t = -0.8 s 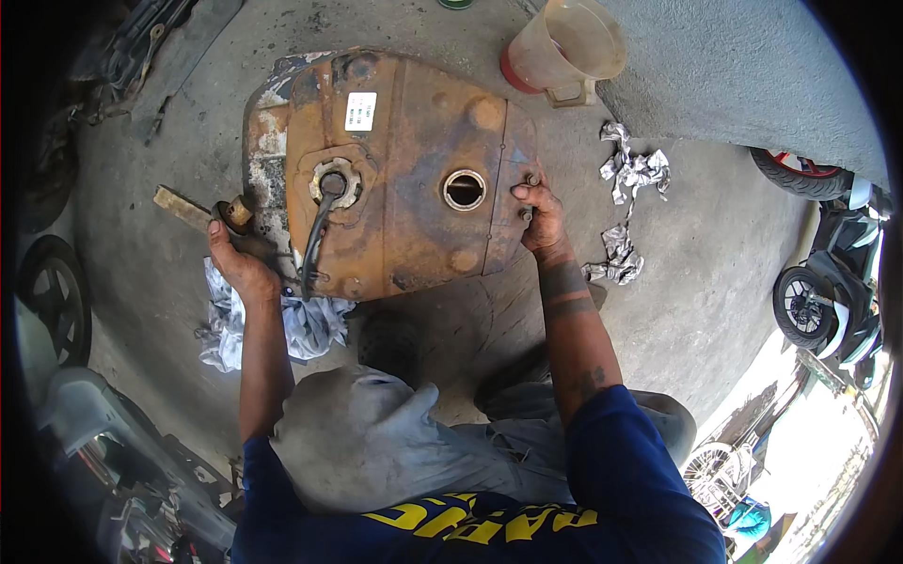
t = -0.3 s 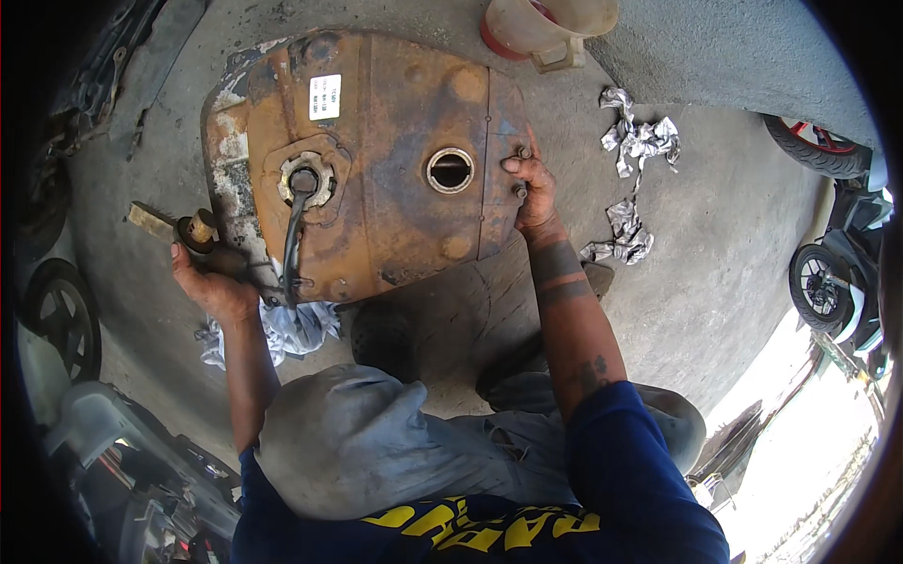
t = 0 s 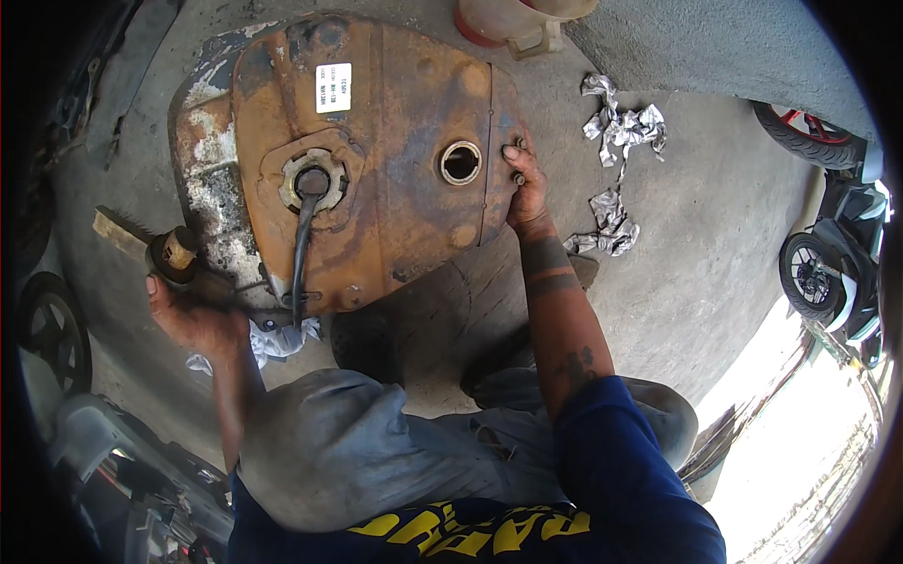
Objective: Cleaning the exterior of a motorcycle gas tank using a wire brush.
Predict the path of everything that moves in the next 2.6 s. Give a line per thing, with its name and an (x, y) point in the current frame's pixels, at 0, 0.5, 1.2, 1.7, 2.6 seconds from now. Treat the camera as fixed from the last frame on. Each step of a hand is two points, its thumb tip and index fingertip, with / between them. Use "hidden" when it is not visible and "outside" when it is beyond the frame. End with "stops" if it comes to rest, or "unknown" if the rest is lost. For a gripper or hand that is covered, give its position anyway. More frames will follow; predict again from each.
rusty motorcycle gas tank: (353, 162) (355, 170) (171, 239) hidden hidden
left hand: (148, 281)/(169, 241) (147, 263)/(162, 223) unknown
right hand: (505, 154)/(510, 113) (487, 143)/(493, 112) (598, 131)/(594, 60) (763, 266)/(795, 194) (820, 265)/(857, 198)

